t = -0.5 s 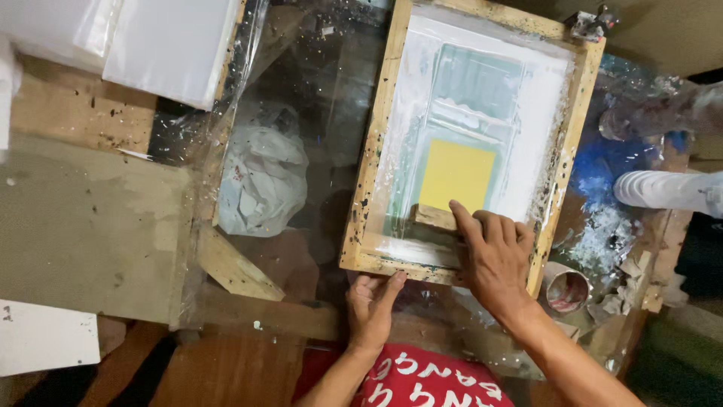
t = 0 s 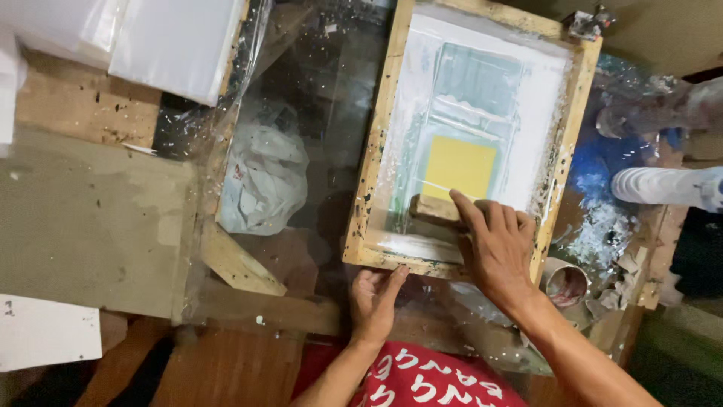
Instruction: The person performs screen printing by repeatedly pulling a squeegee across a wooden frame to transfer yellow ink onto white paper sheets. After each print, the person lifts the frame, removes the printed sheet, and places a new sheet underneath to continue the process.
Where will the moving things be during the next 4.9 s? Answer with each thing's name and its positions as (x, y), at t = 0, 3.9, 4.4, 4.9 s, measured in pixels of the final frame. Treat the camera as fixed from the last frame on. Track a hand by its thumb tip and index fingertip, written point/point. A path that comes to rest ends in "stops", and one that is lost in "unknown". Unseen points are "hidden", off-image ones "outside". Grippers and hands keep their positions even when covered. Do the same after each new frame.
white printed sheet: hidden (357, 172) (95, 268) (95, 268)
left hand: (402, 278)/(390, 286) (258, 188)/(248, 184) (71, 312)/(51, 321) (441, 256)/(440, 204)

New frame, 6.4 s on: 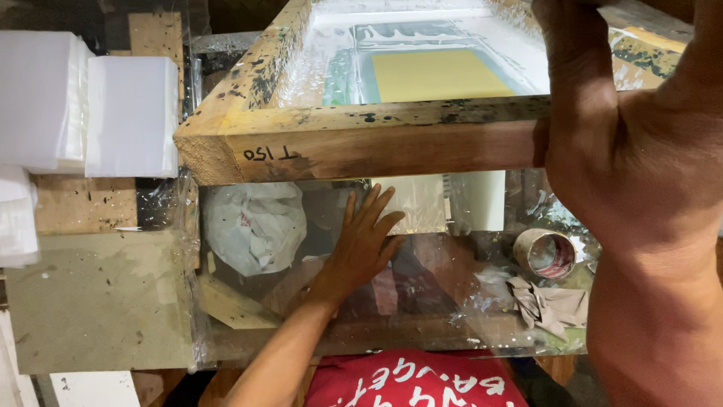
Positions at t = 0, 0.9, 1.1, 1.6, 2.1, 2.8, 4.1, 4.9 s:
wooden squeegee: hidden (506, 185) (506, 128) (499, 135) (498, 147) (496, 143) (406, 71) (428, 265)
wooden screen printing frame: (421, 96) (405, 132) (406, 121) (424, 112) (428, 124) (425, 122) (413, 148) (411, 149)
left hand: (404, 242)/(403, 224) (426, 279)/(414, 251) (473, 283)/(457, 230) (481, 284)/(452, 227) (410, 251)/(369, 216) (391, 240)/(379, 215) (378, 309)/(365, 298) (378, 306)/(365, 302)

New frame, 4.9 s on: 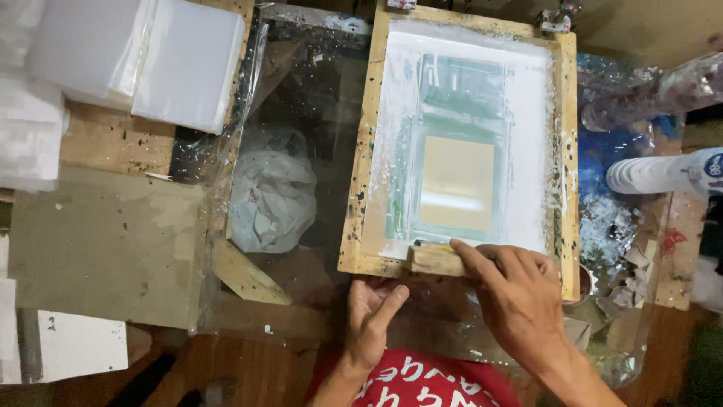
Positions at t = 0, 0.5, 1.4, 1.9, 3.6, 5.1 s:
wooden squeegee: (465, 262) (465, 118) (450, 204) (456, 111) (464, 110) outside
wooden screen printing frame: (463, 149) (462, 149) (453, 143) (453, 145) (457, 148) (645, 51)
left hand: (402, 296)/(387, 290) (402, 289)/(392, 271) (395, 281)/(388, 279) (394, 279)/(387, 277) (399, 284)/(388, 289) (449, 105)/(440, 121)
right hand: (482, 284)/(459, 246) (466, 140)/(459, 116) (464, 221)/(445, 187) (457, 144)/(453, 102) (469, 136)/(458, 96) outside

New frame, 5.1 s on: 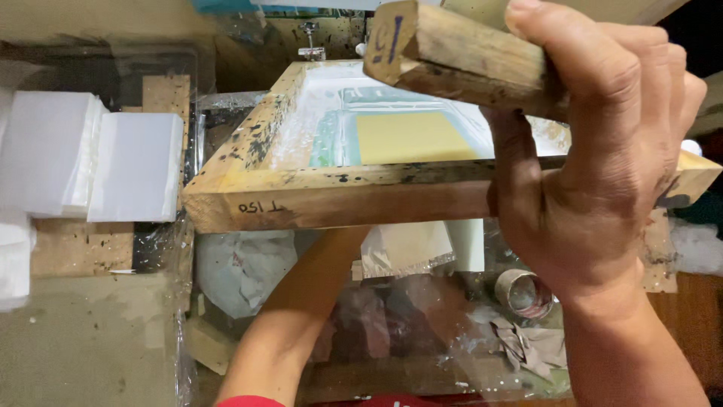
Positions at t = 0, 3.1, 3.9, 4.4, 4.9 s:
white printed sheet: (408, 245) (79, 385) (59, 402) stops
left hand: (379, 155)/(376, 169) outside (347, 294)/(329, 261) (387, 271)/(365, 237) (401, 265)/(387, 228)

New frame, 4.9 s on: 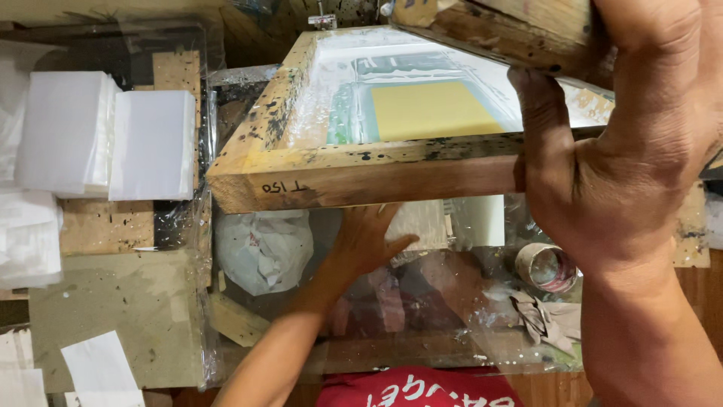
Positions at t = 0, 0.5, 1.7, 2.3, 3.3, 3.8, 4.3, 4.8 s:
wooden squeegee: (537, 32) (531, 35) (551, 54) (550, 55) (553, 64) (533, 80) (528, 86) (503, 116)
wooden screen printing frame: (427, 107) (427, 105) (433, 106) (431, 105) (430, 110) (422, 122) (418, 125) (414, 130)
left hand: (417, 243)/(403, 206) (417, 237)/(411, 205) (410, 254)/(408, 214) (409, 256)/(408, 218) (409, 256)/(387, 238) (393, 265)/(372, 235) (393, 265)/(375, 232) (396, 280)/(366, 247)
right hand: (539, 69)/outside (538, 67)/outside (534, 71)/(607, 20) (527, 68)/(613, 7) (530, 76)/(591, 29) (530, 108)/(608, 56) (523, 108)/(591, 56) (537, 144)/(563, 93)

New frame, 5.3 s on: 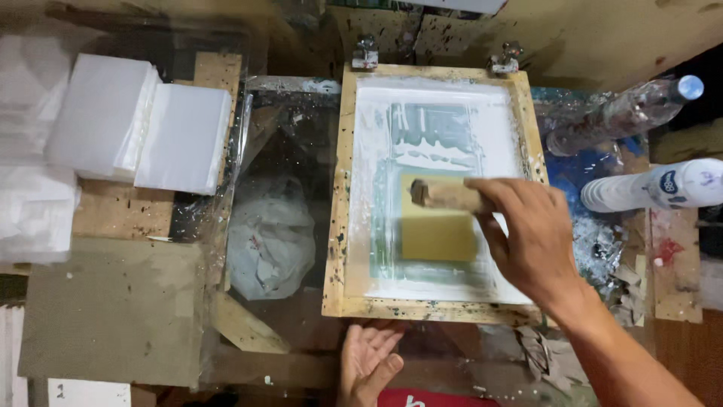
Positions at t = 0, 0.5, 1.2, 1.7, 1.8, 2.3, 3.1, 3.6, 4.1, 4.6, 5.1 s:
wooden squeegee: (469, 196) (426, 89) (441, 274) (433, 278) (431, 275) (430, 214) (431, 239) (435, 259) (429, 208) (435, 184) (624, 113)
wooden screen printing frame: (438, 190) (439, 200) (435, 190) (432, 194) (430, 193) (431, 185) (430, 185) (428, 185) (432, 186) (428, 187) (462, 144)
left hand: (394, 363)/(376, 342) (396, 355)/(371, 331) (393, 342)/(382, 337) (383, 321)/(380, 326) (383, 320)/(380, 326) (386, 321)/(385, 324) (386, 320)/(388, 327) (386, 319)/(385, 329) (389, 322)/(388, 329) (386, 336)/(375, 350) (392, 241)/(392, 231)
right hand: (485, 217)/(471, 189) (432, 102)/(422, 86) (439, 291)/(432, 260) (423, 317)/(428, 262) (422, 315)/(424, 261) (436, 228)/(426, 201) (439, 254)/(424, 227) (441, 274)/(424, 243) (434, 224)/(425, 195) (438, 205)/(434, 177) (609, 187)/(623, 143)

